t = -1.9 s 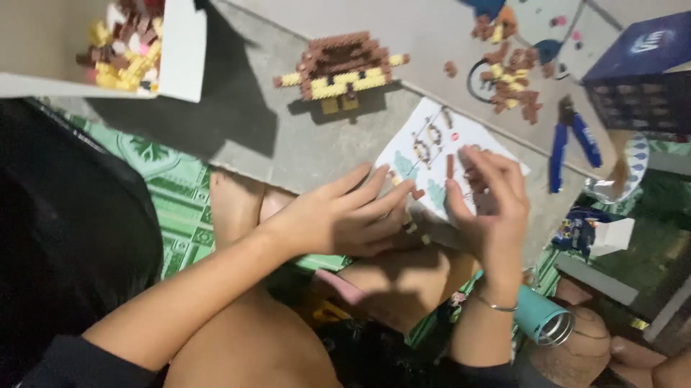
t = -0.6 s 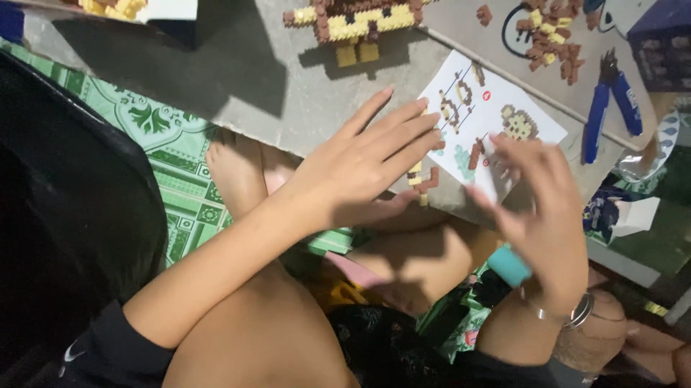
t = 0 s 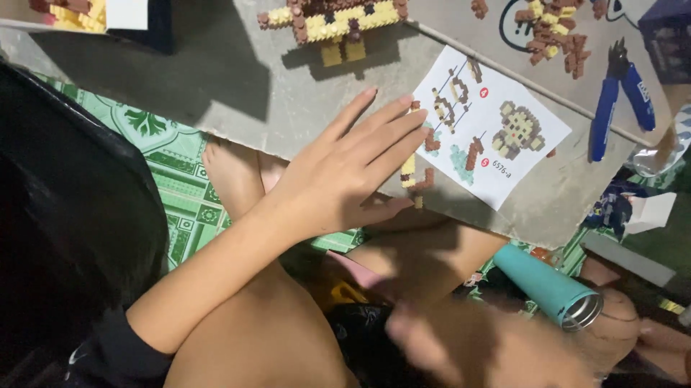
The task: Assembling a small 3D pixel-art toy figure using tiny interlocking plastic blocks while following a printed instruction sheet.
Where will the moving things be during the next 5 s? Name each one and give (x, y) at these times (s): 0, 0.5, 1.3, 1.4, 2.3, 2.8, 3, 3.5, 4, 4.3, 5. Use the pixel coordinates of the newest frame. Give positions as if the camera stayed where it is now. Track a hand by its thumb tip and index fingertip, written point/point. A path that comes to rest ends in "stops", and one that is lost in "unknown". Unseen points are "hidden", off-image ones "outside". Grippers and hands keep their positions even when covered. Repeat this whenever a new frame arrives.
ring-shaped brown and yellow block layer: (418, 164) (412, 161) (414, 169) (412, 171) (406, 178) (405, 181) (405, 182) (402, 179) (415, 177) (412, 171) (415, 138)
left hand: (416, 206)/(429, 131) (408, 192)/(420, 132) (402, 197)/(419, 132) (417, 190)/(417, 133) (405, 183)/(396, 151) (406, 186)/(401, 154) (411, 189)/(403, 155) (406, 186)/(402, 155) (410, 189)/(414, 149) (398, 172)/(405, 169) (405, 161)/(407, 163)
right hand: (390, 236)/(408, 205) (469, 166)/(472, 142) (441, 174)/(440, 147) (460, 165)/(448, 141) (425, 161)/(423, 154) (423, 161)/(421, 154) (424, 160)/(421, 155) (432, 149)/(440, 171) (440, 158)/(437, 151) (453, 173)/(446, 164) (451, 161)/(446, 146)

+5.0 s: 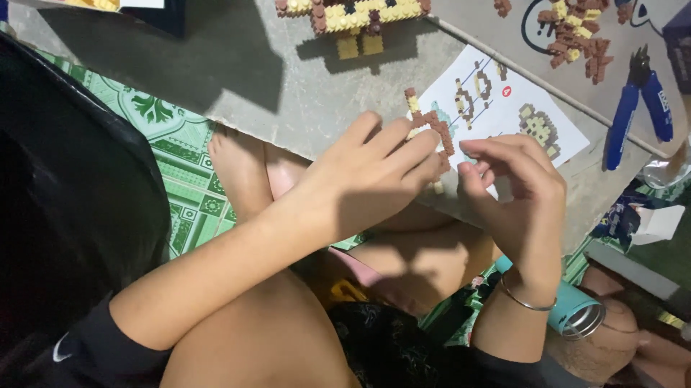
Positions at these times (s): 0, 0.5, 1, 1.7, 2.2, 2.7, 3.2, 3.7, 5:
ring-shaped brown and yellow block layer: (431, 137) (456, 151) (465, 144) (470, 140) (468, 139) (469, 140) (467, 139) (457, 145) (455, 189)
left hand: (420, 160)/(422, 162) (427, 179)/(418, 184) (427, 161)/(422, 170) (448, 193)/(442, 171) (442, 184)/(440, 171) (441, 188)/(443, 170) (444, 195)/(448, 169) (441, 201)/(465, 193) (358, 126)/(360, 52)
right hand: (466, 162)/(462, 147) (468, 183)/(492, 152) (462, 182)/(483, 163) (466, 171)/(489, 156) (471, 165)/(489, 151) (468, 169)/(487, 153) (473, 171)/(485, 154) (482, 166)/(494, 155) (463, 223)/(476, 180)

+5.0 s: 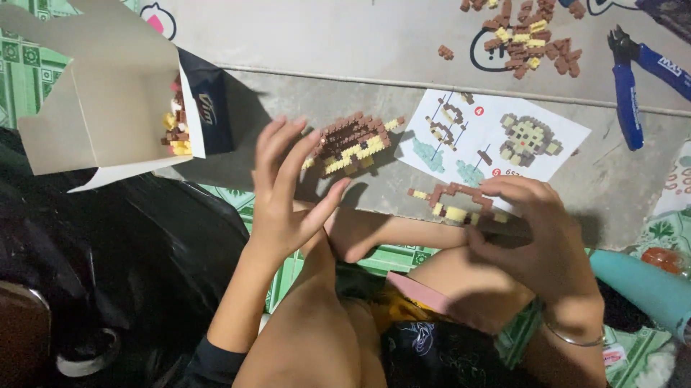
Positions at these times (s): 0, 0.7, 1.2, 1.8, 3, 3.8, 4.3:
ring-shaped brown and yellow block layer: (458, 204) (418, 230) (399, 237) (385, 233) (379, 222) (359, 140) (351, 144)
left hand: (345, 177)/(320, 138) (409, 255)/(407, 208) (393, 254)/(395, 219) (371, 244)/(369, 222) (375, 238)/(366, 218) (376, 153)/(354, 113) (372, 155)/(351, 116)
right hand: (472, 232)/(475, 192) (437, 255)/(437, 200) (421, 250)/(414, 245) (396, 248)/(396, 239) (390, 239)/(389, 230) (412, 138)/(413, 111) (383, 156)/(377, 139)

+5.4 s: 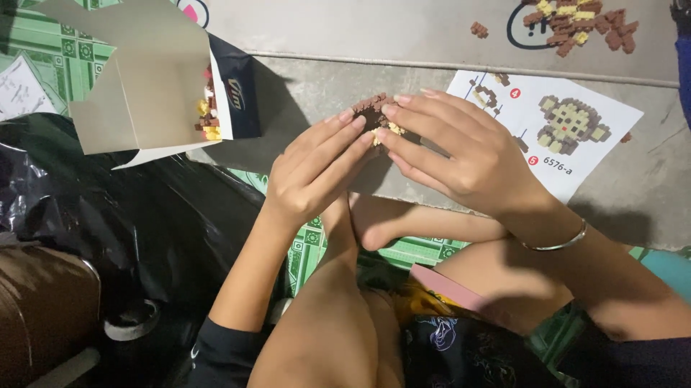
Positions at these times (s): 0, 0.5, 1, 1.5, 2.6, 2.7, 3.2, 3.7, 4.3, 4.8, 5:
brown and yellow block monkey figure: (373, 131) (373, 138) (381, 192) (372, 196) (368, 191) (368, 191) (370, 189) (370, 190) (371, 184) (370, 194) (372, 195)
ring-shaped brown and yellow block layer: (374, 119) (379, 147) (394, 209) (394, 215) (390, 212) (391, 212) (393, 210) (394, 210) (393, 203) (392, 212) (392, 215)
left hand: (363, 153)/(368, 136) (363, 165)/(354, 131) (386, 224)/(369, 158) (386, 226)/(381, 198) (386, 223)/(378, 197) (388, 223)/(378, 196) (379, 220)/(379, 192) (379, 219)/(381, 194) (365, 220)/(353, 196) (369, 221)/(350, 179) (376, 226)/(349, 171)
right hand: (388, 144)/(383, 133) (412, 153)/(412, 121) (408, 221)/(415, 145) (409, 218)/(403, 186) (406, 210)/(400, 185) (406, 211)/(401, 184) (409, 206)/(403, 182) (408, 210)/(401, 182) (416, 200)/(413, 172) (414, 208)/(416, 177) (415, 209)/(415, 184)

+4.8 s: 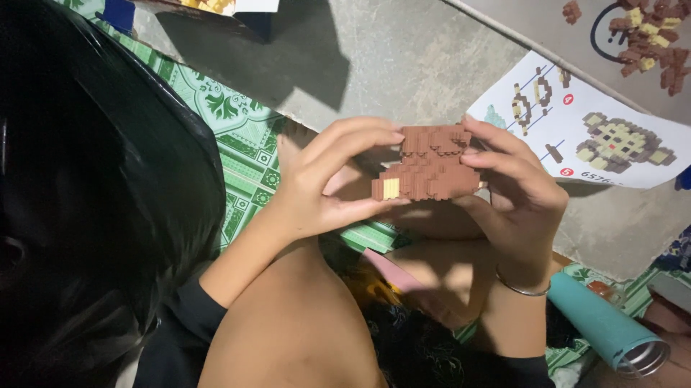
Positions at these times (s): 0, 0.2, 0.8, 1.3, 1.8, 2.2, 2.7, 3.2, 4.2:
brown and yellow block monkey figure: (432, 164) (431, 167) (432, 171) (430, 170) (431, 175) (435, 189) (441, 187) (435, 188) (420, 186)
ring-shaped brown and yellow block layer: (430, 193) (428, 196) (434, 199) (430, 172) (435, 159) (440, 168) (444, 171) (437, 174) (423, 173)
left hand: (397, 197)/(394, 138) (399, 205)/(397, 127) (388, 204)/(402, 137) (398, 178)/(406, 148) (392, 217)/(391, 113) (410, 198)/(414, 162) (399, 197)/(409, 168) (394, 191)/(398, 162) (391, 192)/(390, 150)
right hand: (456, 194)/(466, 158) (454, 196)/(463, 166) (470, 190)/(468, 158) (407, 218)/(450, 179) (420, 211)/(445, 173) (429, 225)/(449, 181) (442, 210)/(489, 166) (435, 210)/(483, 178) (441, 218)/(473, 185)

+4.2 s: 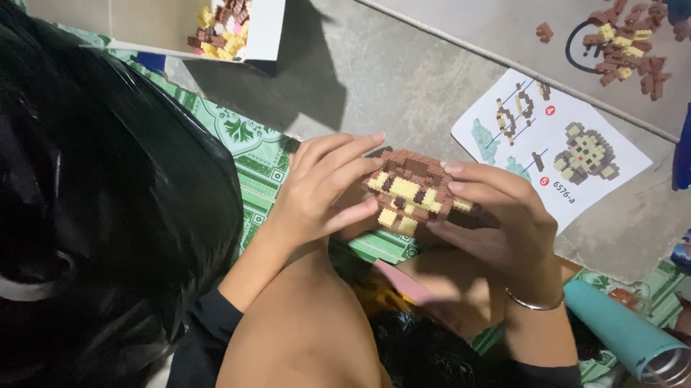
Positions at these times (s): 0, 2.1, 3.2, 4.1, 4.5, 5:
brown and yellow block monkey figure: (410, 193) (397, 83) (380, 76) stops
ring-shaped brown and yellow block layer: (412, 181) (398, 72) (381, 66) stops
left hand: (383, 199)/(379, 162) (396, 101)/(417, 79) (488, 196)/(520, 152) (483, 194)/(513, 148) (476, 194)/(500, 146) (476, 189)/(497, 146)
right hand: (429, 221)/(453, 190) (523, 217)/(554, 195) (586, 180)/(631, 134) (668, 76)/(682, 57) (650, 46)/(641, 43) (620, 38)/(631, 38)

